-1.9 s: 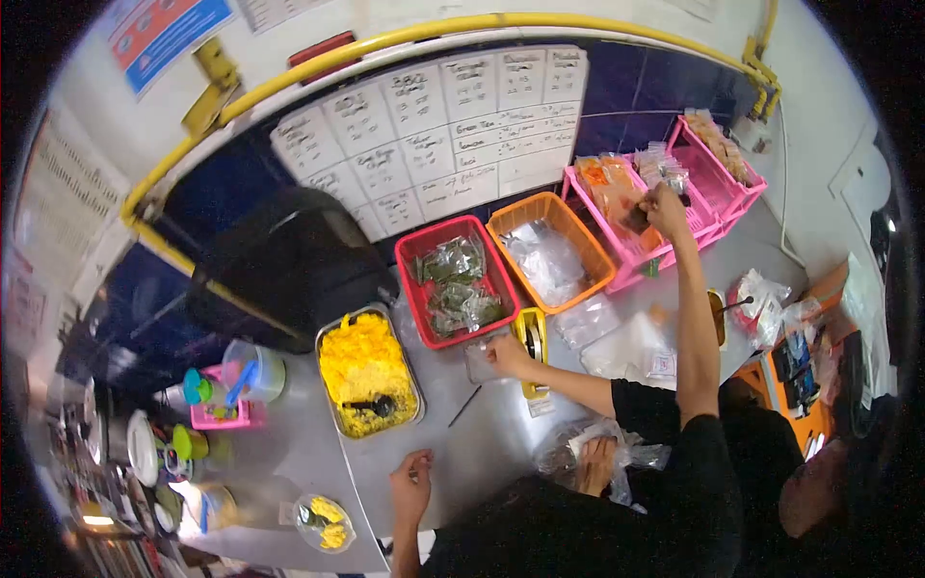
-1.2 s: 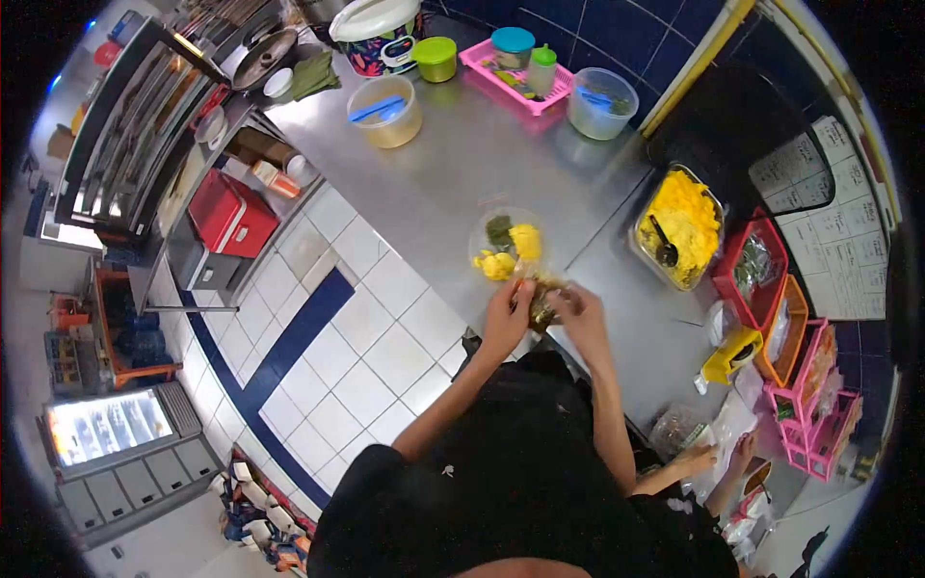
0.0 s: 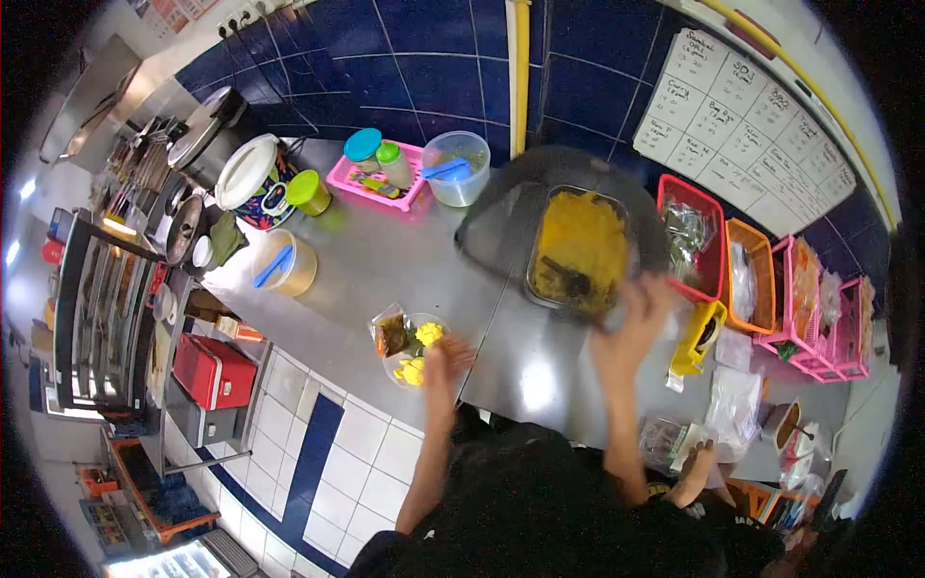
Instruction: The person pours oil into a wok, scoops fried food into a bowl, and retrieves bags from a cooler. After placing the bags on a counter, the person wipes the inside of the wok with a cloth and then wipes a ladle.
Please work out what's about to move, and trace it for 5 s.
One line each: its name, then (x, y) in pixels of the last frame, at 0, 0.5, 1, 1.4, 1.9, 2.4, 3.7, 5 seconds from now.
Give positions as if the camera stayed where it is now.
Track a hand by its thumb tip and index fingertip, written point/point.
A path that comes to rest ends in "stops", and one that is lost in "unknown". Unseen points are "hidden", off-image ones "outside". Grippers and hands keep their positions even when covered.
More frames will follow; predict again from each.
small packet of dark sauce: (390, 334) (390, 334) (390, 334) (358, 350) (235, 464) (190, 535) (126, 480) (116, 339)
clear plastic bowl of yellow margarine: (416, 351) (416, 351) (416, 351) (377, 368) (245, 468) (202, 528) (129, 472) (113, 335)
black mesh food cover: (561, 231) (574, 244) (560, 252) (560, 252) (560, 252) hidden hidden hidden
left hand: (437, 346)/(447, 336) (526, 326)/(533, 324) (352, 403)/(356, 399) (383, 526)/(388, 527) (221, 507)/(215, 504) (186, 540)/(185, 541) (121, 476)/(120, 475) (112, 338)/(113, 334)
right hand: (608, 307)/(634, 276) (602, 339)/(620, 331) (459, 361)/(463, 349) (392, 396)/(391, 370) (245, 479)/(240, 464) (193, 524)/(194, 518) (127, 469)/(128, 464) (112, 338)/(116, 333)

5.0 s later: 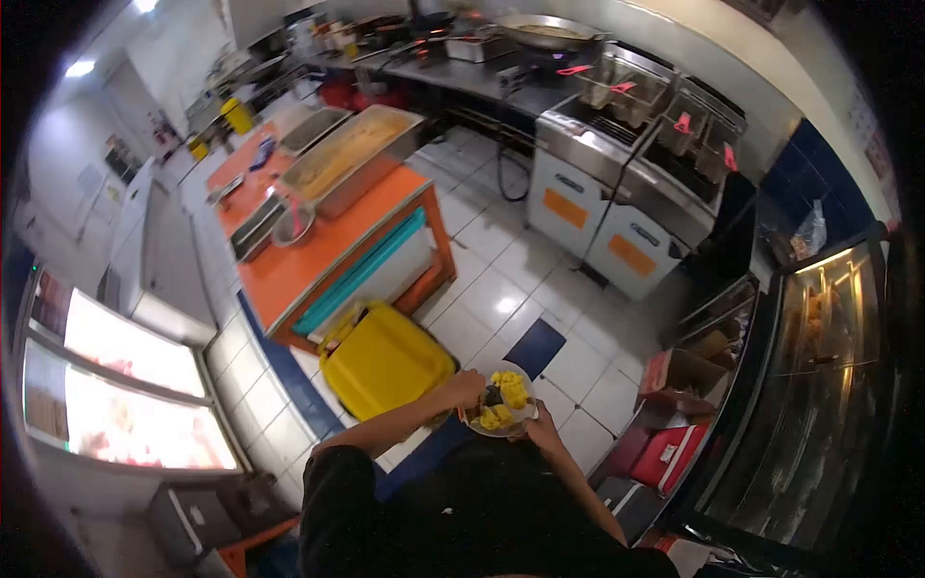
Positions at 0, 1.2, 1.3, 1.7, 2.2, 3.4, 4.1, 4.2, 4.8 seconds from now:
small packet of dark sauce: (474, 403) (455, 84) (448, 70) (423, 54) (448, 63) stops
clear plastic bowl of yellow margarine: (500, 400) (476, 90) (473, 83) (454, 71) stops
small wire mesh skimmer: hidden (490, 29) (490, 29) (490, 29) (490, 29) (493, 27) (544, 15) (544, 22) (564, 33)
left hand: (470, 403)/(471, 390) (447, 70)/(448, 73) (441, 57)/(443, 59) (418, 43)/(418, 45) (443, 51)/(444, 52) (477, 25)/(475, 27) (494, 1)/outside (500, 6)/(511, 5) (533, 24)/(541, 22)
right hand: (522, 418)/(527, 400) (487, 89)/(489, 94) (481, 82)/(483, 88) (460, 73)/(461, 75) (453, 71)/(460, 74) (490, 82)/(490, 84) (489, 95)/(488, 97) stops

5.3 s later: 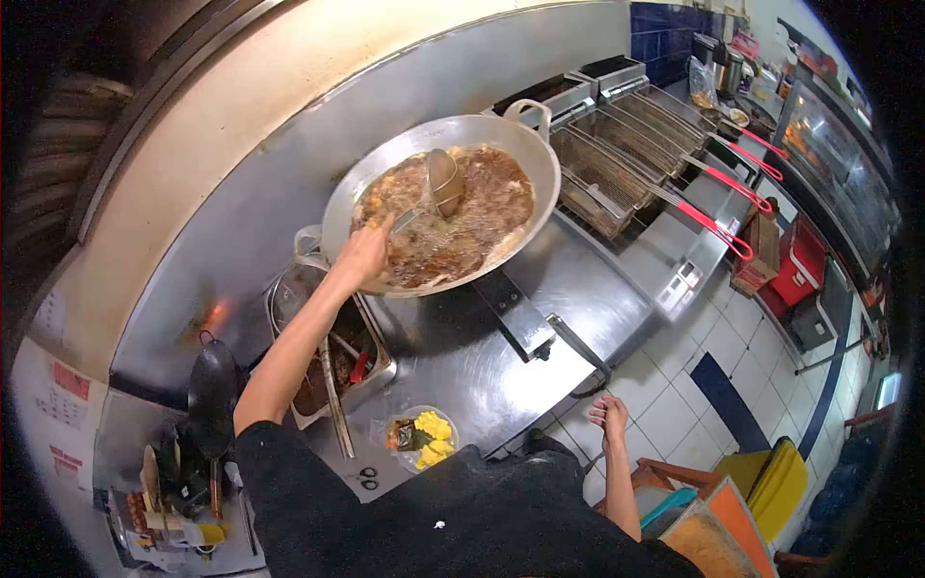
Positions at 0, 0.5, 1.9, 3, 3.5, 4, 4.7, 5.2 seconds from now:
small wire mesh skimmer: (444, 182) (417, 212) (427, 197) (353, 218) (402, 208) (434, 226) (440, 187) (410, 218)
left hand: (380, 248)/(388, 217) (327, 306)/(340, 265) (371, 269)/(375, 241) (312, 258)/(319, 248) (368, 246)/(369, 236) (362, 258)/(371, 246) (376, 234)/(387, 215) (355, 267)/(365, 250)
right hand: (608, 399)/(602, 397) (593, 399)/(588, 398) (603, 390)/(597, 388) (606, 390)/(601, 390) (607, 394)/(602, 394) (604, 388)/(599, 385) (609, 397)/(604, 392) (572, 378)/(568, 377)

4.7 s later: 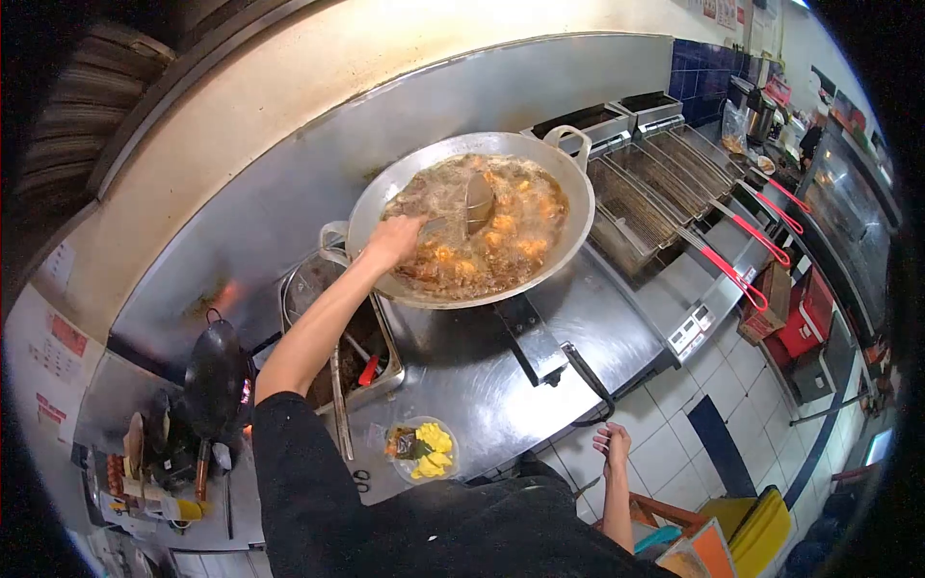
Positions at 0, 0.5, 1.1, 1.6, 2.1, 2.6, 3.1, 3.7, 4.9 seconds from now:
small wire mesh skimmer: (477, 202) (447, 227) (467, 233) (429, 188) (414, 239) (414, 249) (291, 302) (311, 311) (311, 311)
left hand: (408, 241)/(421, 223) (382, 271)/(393, 254) (410, 256)/(417, 240) (368, 249)/(372, 226) (349, 361)/(352, 337) (356, 396)/(362, 370) (288, 393)/(296, 378) (281, 468)/(289, 457) outside
right hand: (612, 429)/(607, 424) (579, 407)/(575, 405) (568, 389)/(569, 388) (553, 384)/(555, 382) (550, 384)/(556, 385) (549, 417)/(557, 413) (566, 440)/(568, 442) (467, 511)/(478, 511) (240, 523)/(243, 527)

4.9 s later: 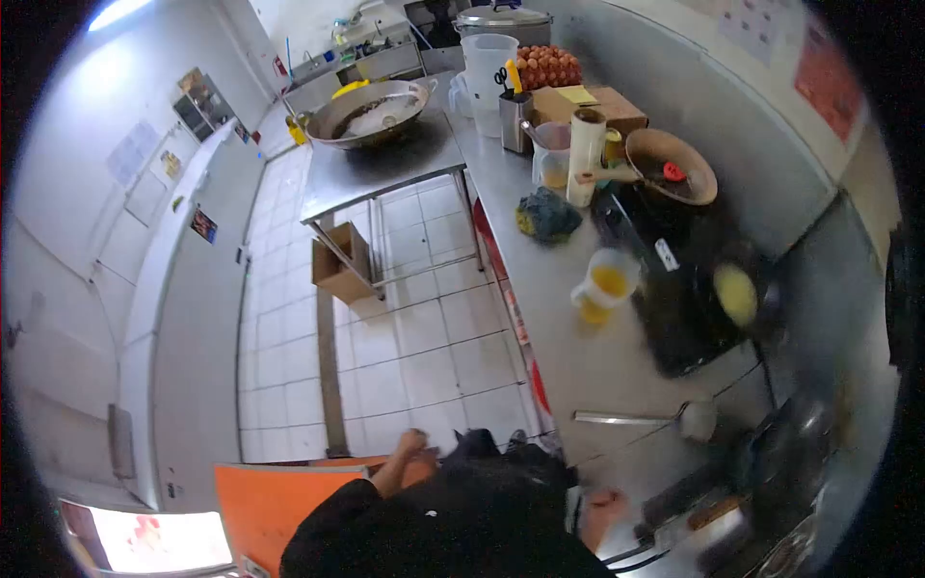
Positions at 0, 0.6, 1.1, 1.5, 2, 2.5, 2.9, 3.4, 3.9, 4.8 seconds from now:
dial frying thermometer: hidden hidden (389, 115) (388, 114) (385, 115) (382, 123) (425, 160) (676, 441) hidden hidden
left hand: (428, 436)/(426, 438) (391, 332)/(395, 336) (417, 157)/(419, 157) (384, 109)/(383, 109) (383, 112)/(382, 110) (377, 121)/(377, 119) (396, 108)/(396, 97) (530, 53)/(539, 38) unknown
right hand: (619, 488)/(612, 492) (442, 141)/(444, 147) (451, 134)/(452, 140) (467, 172)/(468, 178) (446, 207)/(448, 214) (446, 266)/(447, 271) (440, 385)/(444, 390) (464, 494)/(466, 495) outside outside

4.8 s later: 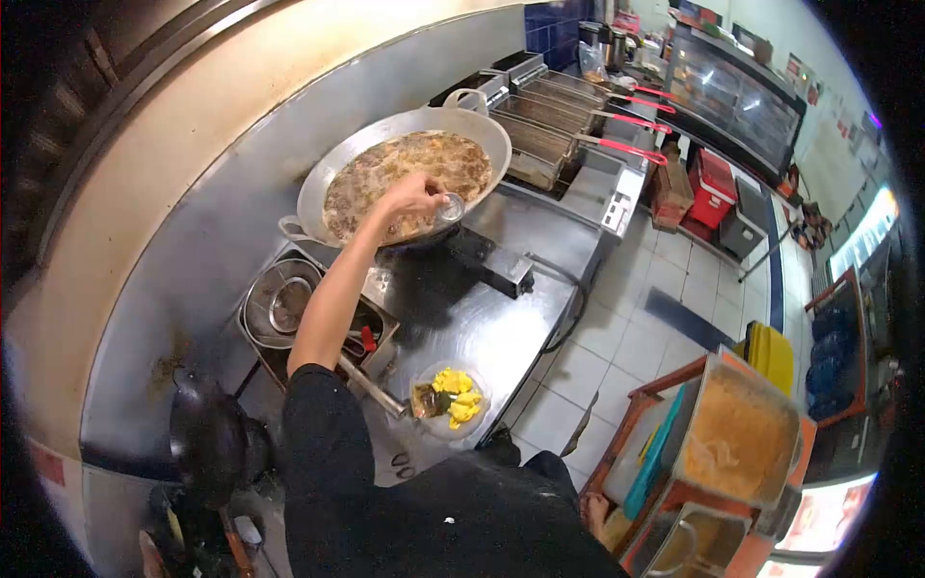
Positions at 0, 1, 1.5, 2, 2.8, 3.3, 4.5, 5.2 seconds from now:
black wok with wooden handle: (208, 438) (208, 438) (206, 440) (203, 441) (199, 431) (197, 458) (190, 401) (162, 418)
left hand: (444, 199)/(440, 196) (337, 432)/(327, 424) (229, 556)/(247, 563) (308, 552)/(319, 542) outside outside outside outside
right hand: (591, 490)/(585, 493) (571, 380)/(567, 385) (532, 435)/(536, 437) (262, 520)/(277, 514) (276, 527)/(276, 522) (217, 538)/(222, 538) (273, 518)/(271, 505) (250, 546)/(248, 538)

